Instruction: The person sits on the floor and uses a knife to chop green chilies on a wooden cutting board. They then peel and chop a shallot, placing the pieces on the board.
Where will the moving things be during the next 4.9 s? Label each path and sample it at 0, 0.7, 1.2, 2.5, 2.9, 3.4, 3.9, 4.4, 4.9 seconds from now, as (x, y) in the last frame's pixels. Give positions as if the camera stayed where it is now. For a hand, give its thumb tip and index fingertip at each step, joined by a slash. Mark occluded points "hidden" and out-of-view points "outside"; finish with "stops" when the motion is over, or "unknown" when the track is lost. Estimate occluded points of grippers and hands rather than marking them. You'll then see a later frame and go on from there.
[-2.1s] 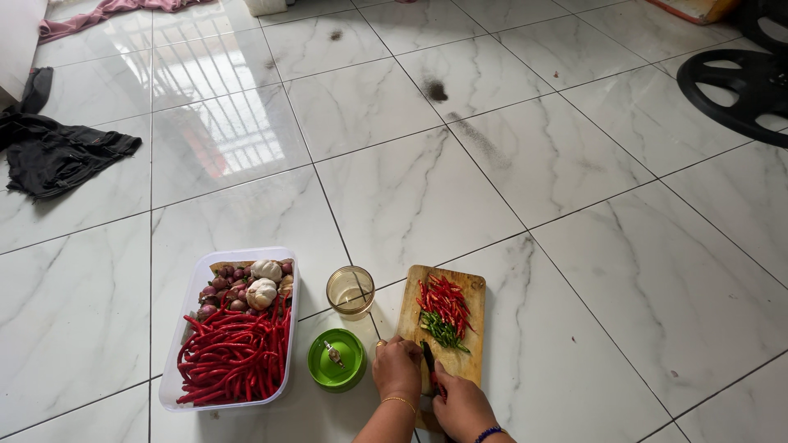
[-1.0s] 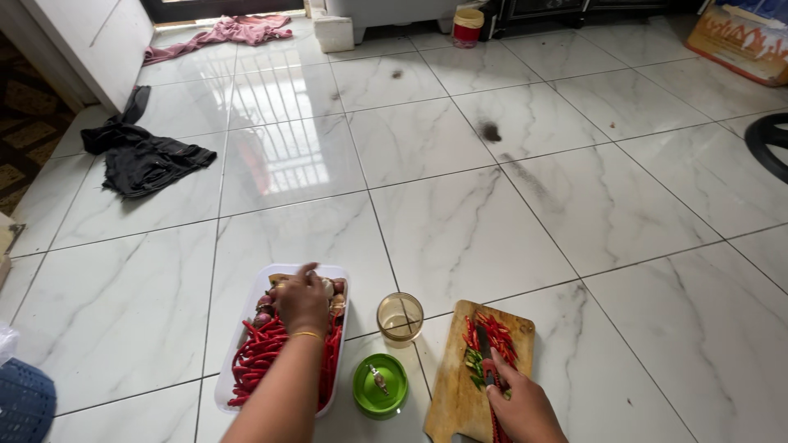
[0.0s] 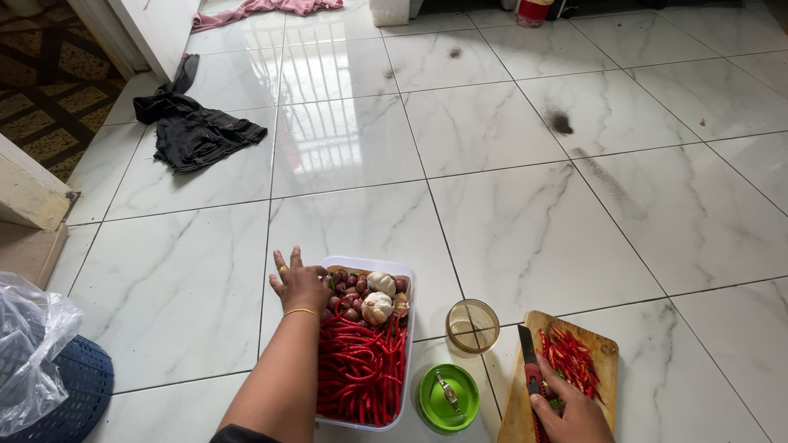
red and black utility knife: (533, 377) (584, 397) (570, 436) outside (560, 441) (549, 437) (540, 433) (543, 435) outside
small green chili: hidden (333, 266) (539, 347) (542, 397) (542, 398) (541, 403) (541, 402) hidden hidden
left hand: (327, 283)/(328, 277) (338, 271)/(333, 268) (536, 355)/(542, 348) (538, 406)/(532, 402) (536, 405)/(536, 402) (537, 409)/(538, 404) (536, 408)/(537, 406) (537, 410)/(539, 406) (542, 402)/(546, 399)
right hand: (535, 399)/(543, 356) (584, 417)/(590, 378) outside/(568, 412) outside/(567, 416) outside/(562, 414) outside/(552, 414) outside/(546, 414) outside/(543, 417) outside/(569, 428)

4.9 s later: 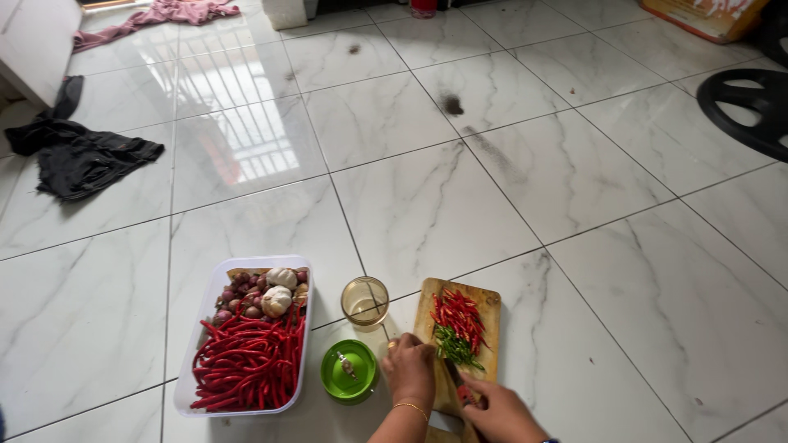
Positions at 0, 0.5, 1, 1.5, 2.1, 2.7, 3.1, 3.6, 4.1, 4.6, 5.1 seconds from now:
red and black utility knife: (464, 393) (451, 338) (441, 337) (440, 333) (451, 336) (483, 369) (461, 384) (456, 384) stops
small green chili: hidden hidden hidden hidden hidden (272, 226) (428, 326) (432, 354) (435, 353) stops
left hand: (432, 354)/(437, 351) (253, 268)/(244, 264) (215, 288)/(237, 268) (224, 302)/(226, 291) (219, 285)/(225, 282) (271, 231)/(268, 229) (424, 325)/(427, 323) (434, 359)/(430, 355) (435, 356)/(432, 353) (439, 355)/(436, 349) (437, 353)/(437, 349)
right hand: (468, 410)/(462, 373) (456, 359)/(454, 317) (447, 359)/(446, 316) (445, 353)/(446, 313) (454, 357)/(457, 317) (483, 391)/(485, 346) (463, 400)/(460, 359) stops

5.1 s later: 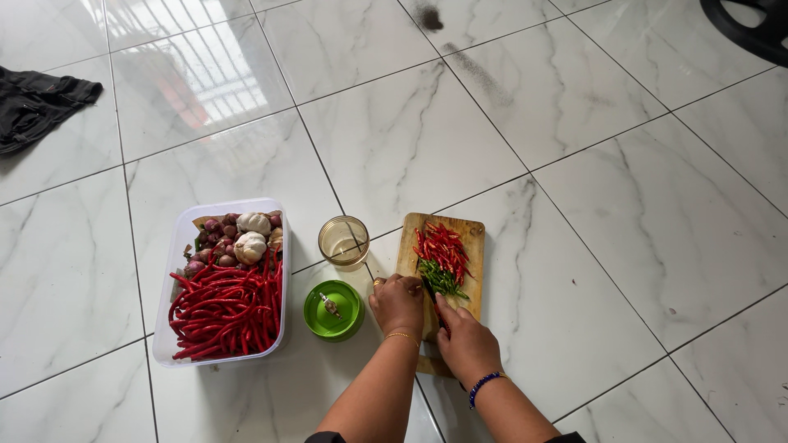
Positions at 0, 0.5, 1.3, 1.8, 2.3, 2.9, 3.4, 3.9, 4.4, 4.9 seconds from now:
red and black utility knife: (438, 313) (432, 318) (436, 320) (439, 326) (454, 328) (439, 319) (454, 303) (456, 283) (417, 237) (403, 247)
left hand: (420, 288)/(420, 284) (419, 290)/(420, 285) (420, 291)/(422, 288) (419, 290)/(420, 288) (422, 291)/(422, 288) (418, 290)/(420, 287) (407, 290)/(415, 281) (393, 281)/(402, 276) (240, 317)/(239, 310) (250, 338)/(244, 343)
right hand: (444, 332)/(438, 294) (451, 335)/(435, 295) (440, 329)/(434, 294) (442, 337)/(436, 300) (454, 337)/(448, 300) (443, 335)/(437, 297) (455, 317)/(449, 281) (464, 291)/(449, 268) (415, 236)/(409, 215) (399, 242)/(395, 238)

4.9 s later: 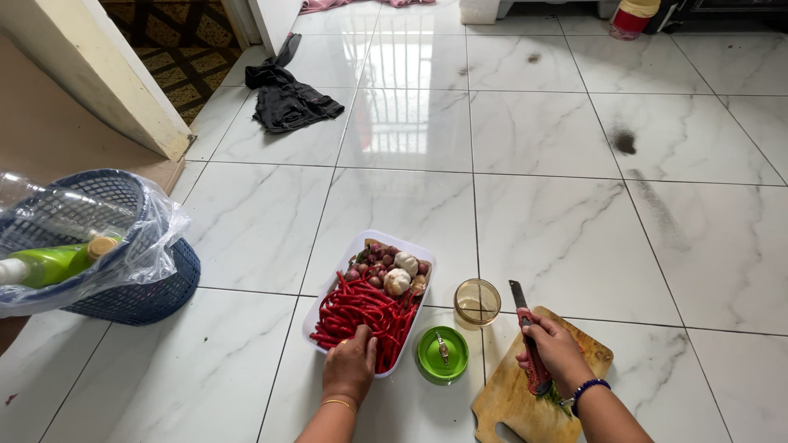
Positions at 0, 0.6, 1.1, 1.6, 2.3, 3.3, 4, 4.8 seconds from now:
red and black utility knife: (528, 332) (622, 378) (611, 396) (615, 407) (657, 400) (617, 352) (622, 352) (552, 305)
white garlic bulb: (396, 281) (396, 281) (396, 281) (396, 281) (396, 281) (372, 250) stops
left hand: (374, 339)/(367, 340) (483, 367)/(493, 343) (482, 366)/(494, 342) (474, 360)/(484, 336) (368, 272)/(359, 265) (378, 274)/(372, 267) (391, 268)/(381, 253) (499, 277)/(499, 259)
right hand: (527, 326)/(523, 320) (618, 388)/(614, 361) (614, 421)/(608, 383) (619, 405)/(605, 405) (655, 399)/(639, 397) (616, 349)/(604, 343) (620, 351)/(608, 342) (550, 283)/(533, 265)

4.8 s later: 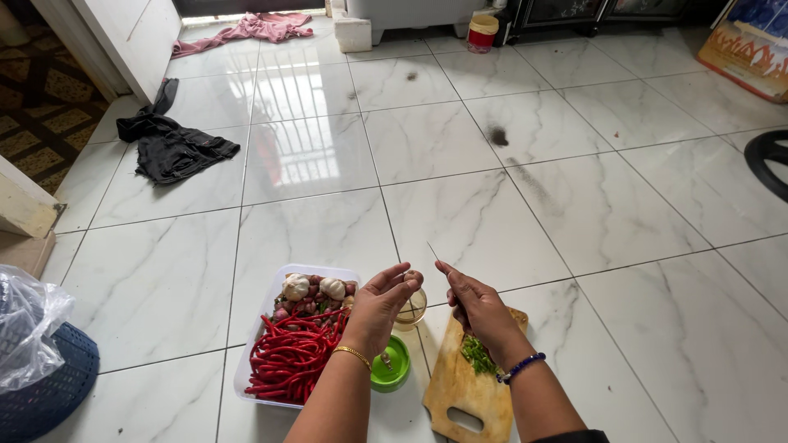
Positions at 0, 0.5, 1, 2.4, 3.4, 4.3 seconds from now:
red and black utility knife: (458, 295) (432, 313) (422, 310) (418, 298) (419, 298) (426, 293)
right hand: (451, 277)/(437, 265) (425, 310)/(421, 284) (414, 311)/(411, 283) (413, 301)/(408, 279) (418, 295)/(413, 281) (422, 287)/(419, 283)

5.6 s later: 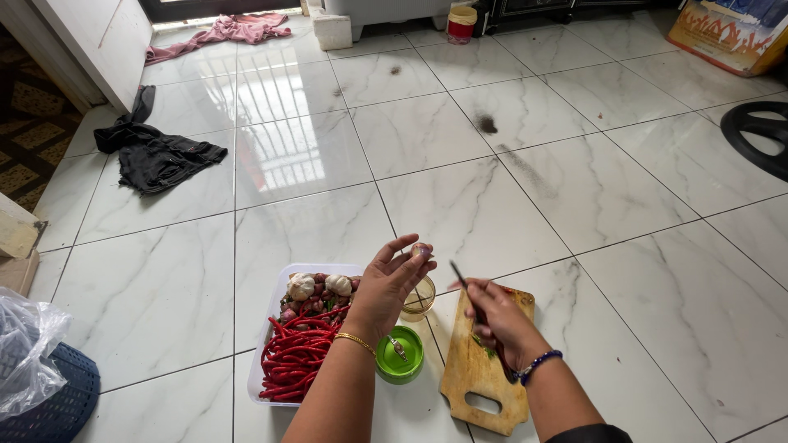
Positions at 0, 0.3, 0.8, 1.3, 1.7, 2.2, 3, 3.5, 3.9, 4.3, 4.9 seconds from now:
red and black utility knife: (477, 308) (464, 384) (459, 282) (446, 273) (444, 273) (451, 280) (450, 285) (455, 281) (441, 265) (444, 258) (446, 273)
scrap of shallot skin: hidden (443, 373) (432, 428) stops
left hand: (418, 259)/(420, 242) (426, 265)/(426, 245) (420, 256)/(427, 242) (416, 251)/(426, 239) (414, 250)/(428, 240) (416, 249)/(429, 239) (416, 249)/(428, 237) (421, 250)/(420, 223) (414, 245)/(407, 219) (416, 248)/(407, 216) (415, 244)/(401, 212)
right hand: (471, 289)/(462, 292) (457, 369)/(453, 381) (459, 266)/(444, 255) (443, 272)/(435, 247) (440, 274)/(434, 249) (450, 264)/(435, 248) (446, 265)/(431, 247) (451, 258)/(437, 244) (443, 264)/(433, 241) (449, 256)/(434, 241) (444, 256)/(430, 240)

